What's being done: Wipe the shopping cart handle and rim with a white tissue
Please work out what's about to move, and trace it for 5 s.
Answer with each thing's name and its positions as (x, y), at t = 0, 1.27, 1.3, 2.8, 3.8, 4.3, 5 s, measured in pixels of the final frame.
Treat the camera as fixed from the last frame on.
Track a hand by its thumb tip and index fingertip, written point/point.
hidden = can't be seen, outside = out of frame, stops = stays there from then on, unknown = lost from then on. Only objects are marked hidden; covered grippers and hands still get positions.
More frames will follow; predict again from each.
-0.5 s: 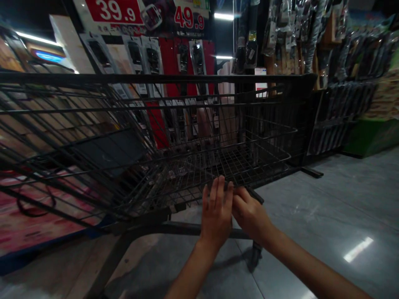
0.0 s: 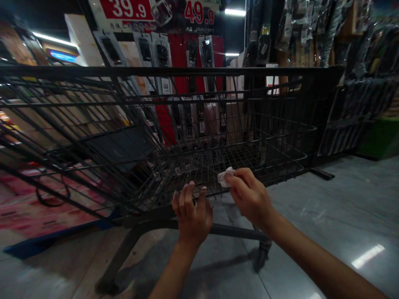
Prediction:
white tissue: (225, 177) (215, 193) (216, 193) (238, 198) (227, 211) (231, 204) (236, 201)
black wire shopping cart: (184, 149) (183, 149) (183, 149) (186, 146) (207, 145) (213, 145) (213, 145)
left hand: (206, 201)/(205, 190) (208, 200)/(207, 193) (208, 201)/(207, 193) (207, 203)/(208, 195) (207, 214)/(206, 202) (210, 216)/(211, 203) (213, 217)/(215, 201)
right hand: (234, 184)/(224, 181) (220, 200)/(214, 198) (222, 201)/(216, 199) (239, 199)/(241, 201) (233, 212)/(234, 208) (232, 205)/(234, 206) (233, 204)/(235, 202)

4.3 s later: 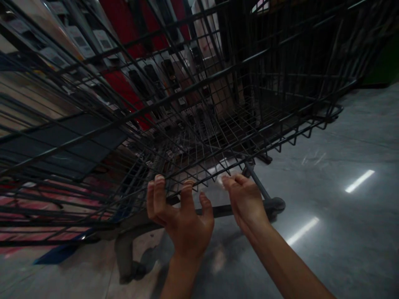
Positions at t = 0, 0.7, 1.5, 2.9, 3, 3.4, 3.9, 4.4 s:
white tissue: (221, 175) (225, 172) (231, 175) (218, 187) (211, 184) (206, 194) (213, 188) (204, 180)
black wire shopping cart: (178, 106) (176, 105) (176, 104) (169, 108) (170, 109) (172, 109) (170, 109) (168, 114)
left hand: (199, 195)/(194, 182) (203, 195)/(197, 178) (207, 196)/(199, 180) (186, 214)/(171, 197) (185, 211)/(173, 193) (186, 210)/(175, 194) (187, 211)/(175, 192) (188, 213)/(175, 193)
right hand: (223, 177)/(227, 177) (221, 176)/(225, 173) (225, 180)/(229, 178) (209, 193)/(211, 193) (205, 192)/(207, 193) (199, 201)/(198, 197) (203, 193)/(207, 192) (199, 183)/(206, 183)

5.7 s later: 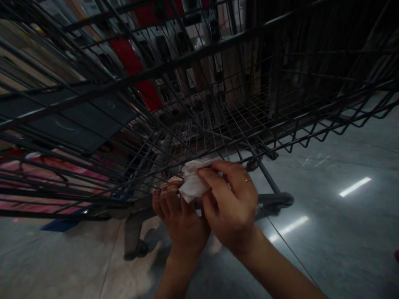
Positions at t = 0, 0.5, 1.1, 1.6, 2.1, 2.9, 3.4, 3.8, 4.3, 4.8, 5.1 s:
white tissue: (195, 179) (212, 192) (195, 184) (198, 192) (217, 181) (214, 185) (241, 178) (225, 179) (225, 186) (247, 154) (224, 167)
left hand: (195, 199)/(189, 177) (202, 197)/(190, 176) (195, 198)/(191, 180) (199, 196)/(189, 176) (196, 198)/(192, 176) (200, 199)/(190, 176) (203, 199)/(190, 176) (198, 198)/(190, 176) stops
right hand: (211, 180)/(198, 174) (224, 190)/(213, 186) (209, 180)/(197, 178) (211, 191)/(197, 187) (234, 185)/(215, 178) (226, 186)/(213, 182) (246, 186)/(234, 174) (233, 179)/(226, 177) (235, 187)/(225, 182) (250, 164)/(246, 152) (238, 173)/(228, 167)

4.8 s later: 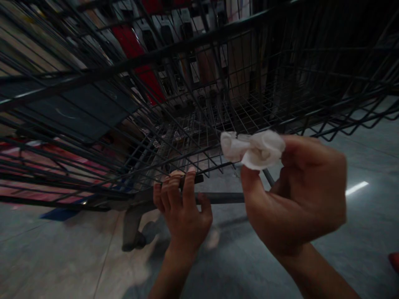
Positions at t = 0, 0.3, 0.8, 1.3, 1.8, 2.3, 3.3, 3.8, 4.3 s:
white tissue: (254, 149) (227, 162) (233, 172) (258, 163) (247, 161) (250, 169) (273, 126) (288, 112) (288, 135)
black wire shopping cart: (190, 73) (190, 78) (188, 77) (185, 74) (190, 78) (187, 71) (159, 75) (175, 77) (178, 81)
left hand: (200, 193)/(192, 170) (201, 192)/(191, 170) (199, 193)/(192, 171) (199, 194)/(192, 169) (199, 193)/(191, 169) (198, 194)/(192, 169) (211, 208)/(213, 189) (224, 177)/(232, 148) (226, 172)/(232, 146)
right hand: (255, 160)/(254, 147) (242, 169)/(232, 163) (243, 182)/(233, 178) (270, 169)/(264, 160) (263, 168)/(253, 159) (261, 174)/(256, 171) (285, 145)/(275, 140) (305, 124)/(293, 112) (306, 142)/(289, 139)

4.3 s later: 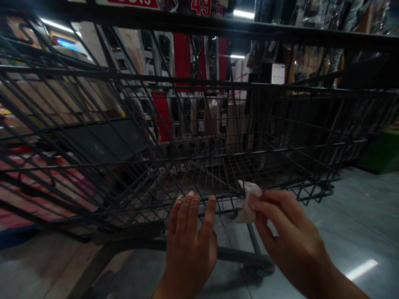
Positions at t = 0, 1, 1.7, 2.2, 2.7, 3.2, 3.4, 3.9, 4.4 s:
white tissue: (249, 201) (228, 199) (304, 202) (264, 206) (270, 203) (326, 193) (347, 200) (307, 214) (296, 199)
black wire shopping cart: (187, 150) (193, 149) (193, 150) (195, 148) (199, 148) (200, 149) stops
left hand: (207, 221)/(213, 200) (210, 220)/(212, 198) (208, 221)/(213, 197) (216, 208)/(214, 194) (217, 209)/(211, 194) (214, 210)/(211, 195) (215, 210)/(210, 195) (216, 210)/(211, 193) (238, 224)/(236, 199)
right hand: (258, 209)/(249, 204) (238, 215)/(225, 200) (314, 210)/(301, 202) (270, 220)/(260, 211) (276, 213)/(267, 204) (333, 200)/(328, 194) (353, 202)/(350, 196) (320, 211)/(312, 209) (313, 205)/(298, 195)

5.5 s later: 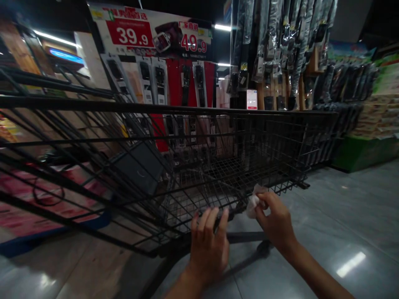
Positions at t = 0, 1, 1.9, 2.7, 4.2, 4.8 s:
white tissue: (255, 202) (212, 212) (202, 215) (209, 211) (200, 201) (216, 187)
black wire shopping cart: (190, 173) (178, 168) (182, 168) (183, 175) (181, 173) (186, 170)
left hand: (222, 232)/(225, 212) (200, 238)/(200, 214) (196, 243)/(201, 221) (194, 204)/(192, 183) (189, 192)/(190, 186) (195, 185)/(190, 187)
right hand: (258, 201)/(255, 201) (217, 219)/(209, 217) (203, 219)/(202, 223) (214, 213)/(207, 216) (207, 207)/(199, 205) (222, 192)/(216, 192)

